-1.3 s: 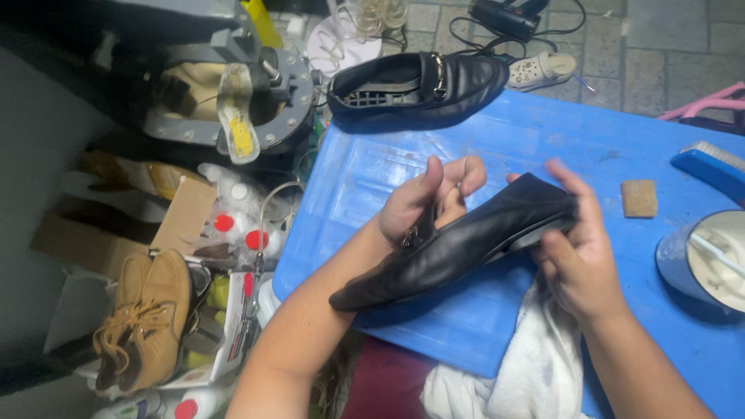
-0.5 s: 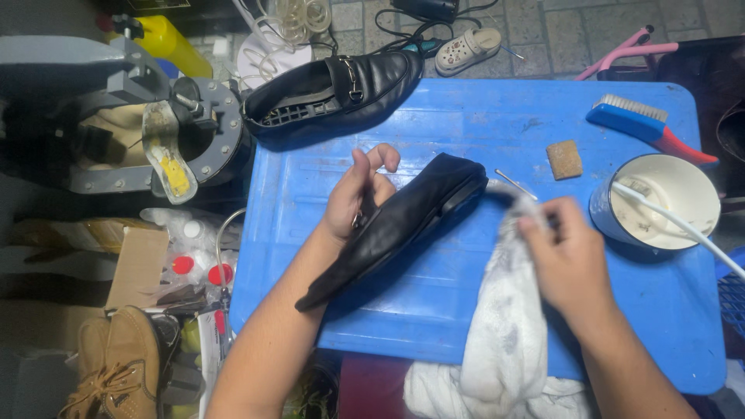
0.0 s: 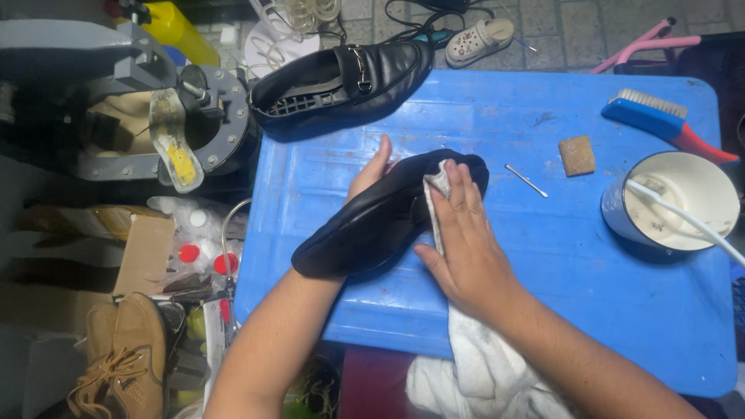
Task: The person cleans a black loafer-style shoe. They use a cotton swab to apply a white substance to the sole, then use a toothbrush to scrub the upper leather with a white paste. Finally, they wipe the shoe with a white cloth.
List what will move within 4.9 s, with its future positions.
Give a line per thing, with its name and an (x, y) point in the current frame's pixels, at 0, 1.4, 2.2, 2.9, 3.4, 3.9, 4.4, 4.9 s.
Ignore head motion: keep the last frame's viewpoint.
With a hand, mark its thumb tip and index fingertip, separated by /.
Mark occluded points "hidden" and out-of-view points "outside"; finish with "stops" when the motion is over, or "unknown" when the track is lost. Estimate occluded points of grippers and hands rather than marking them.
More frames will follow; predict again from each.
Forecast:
black leather loafer with metal buckle: (384, 218) (408, 216) (397, 249) (451, 236) (388, 242) (418, 260) (428, 242) (448, 234)
stained white cloth: (483, 338) (458, 365) (472, 357) stops
left hand: (385, 135)/(438, 158) (408, 169)/(428, 178) (419, 247)/(427, 232) (407, 320)/(350, 229) (316, 237)/(269, 222) (364, 192)/(329, 147) (382, 102)/(375, 116) (390, 39)/(385, 63)
right hand: (425, 237)/(443, 175) (424, 283)/(394, 248) (515, 208)/(491, 157) (562, 186)/(538, 176) (501, 212)/(456, 190) (466, 312)/(432, 242) (468, 293)/(418, 239) (497, 237)/(413, 241)

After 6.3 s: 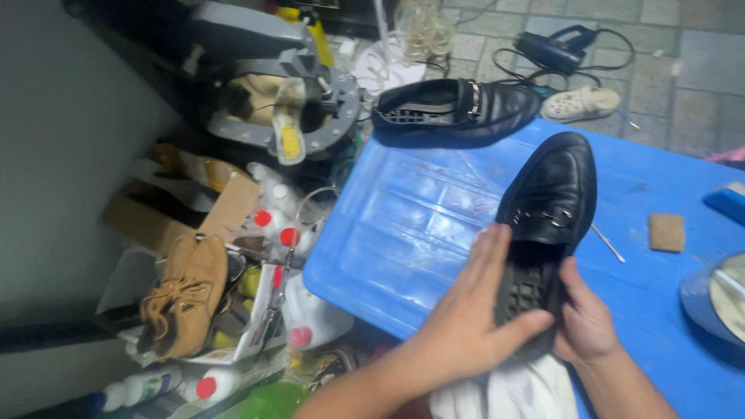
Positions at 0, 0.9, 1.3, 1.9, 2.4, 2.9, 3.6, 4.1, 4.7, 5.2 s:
black leather loafer with metal buckle: (541, 239) (501, 257) (516, 248) (503, 260) (505, 178) (561, 201) (544, 188) (540, 212) (540, 259) (536, 259)
stained white cloth: (518, 390) (518, 390) (518, 390) (518, 390) (534, 376) (538, 365) (528, 375) (538, 366) (531, 397) (531, 397)
left hand: (542, 316)/(498, 225) (399, 262)/(408, 234) (452, 286)/(424, 220) (423, 259)/(443, 251) (483, 202)/(476, 190) (539, 217)/(523, 203) (514, 203)/(506, 204) (506, 218)/(503, 211) (426, 248)/(430, 252) (450, 302)/(412, 208)
right hand: (574, 257)/(534, 238) (601, 253)/(569, 237) (612, 254)/(579, 233) (596, 247)/(562, 223) (491, 297)/(503, 262) (554, 268)/(576, 255) (504, 289)/(504, 262) (628, 270)/(593, 237) (592, 276)/(602, 218) (634, 259)/(633, 219)

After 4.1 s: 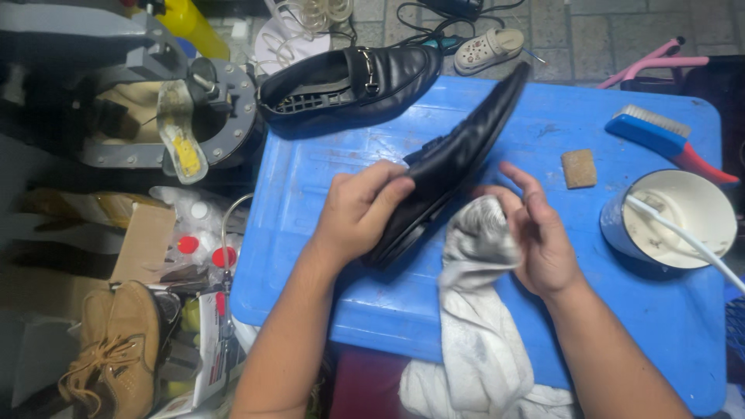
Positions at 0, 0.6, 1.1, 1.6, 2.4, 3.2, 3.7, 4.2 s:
black leather loafer with metal buckle: (445, 172) (455, 220) (454, 219) (476, 203) (498, 213) (492, 205) (444, 227) (324, 170)
black leather loafer with metal buckle: (349, 90) (349, 90) (349, 90) (349, 90) (349, 90) (385, 210) (374, 209) (374, 209)
stained white cloth: (480, 320) (477, 353) (477, 353) (477, 353) (477, 353) (477, 353) (477, 353) (489, 327)
left hand: (413, 187)/(412, 180) (341, 238)/(349, 240) (386, 282)/(324, 197) (417, 295)/(375, 228) (363, 227)/(363, 216) (396, 271)/(395, 250) (384, 275)/(386, 212) (280, 194)/(290, 157)
right hand: (538, 209)/(506, 183) (504, 224)/(506, 163) (537, 199)/(534, 158) (525, 211)/(482, 191) (561, 188)/(468, 171) (512, 227)/(475, 203) (515, 230)/(456, 221) (477, 216)/(483, 205)

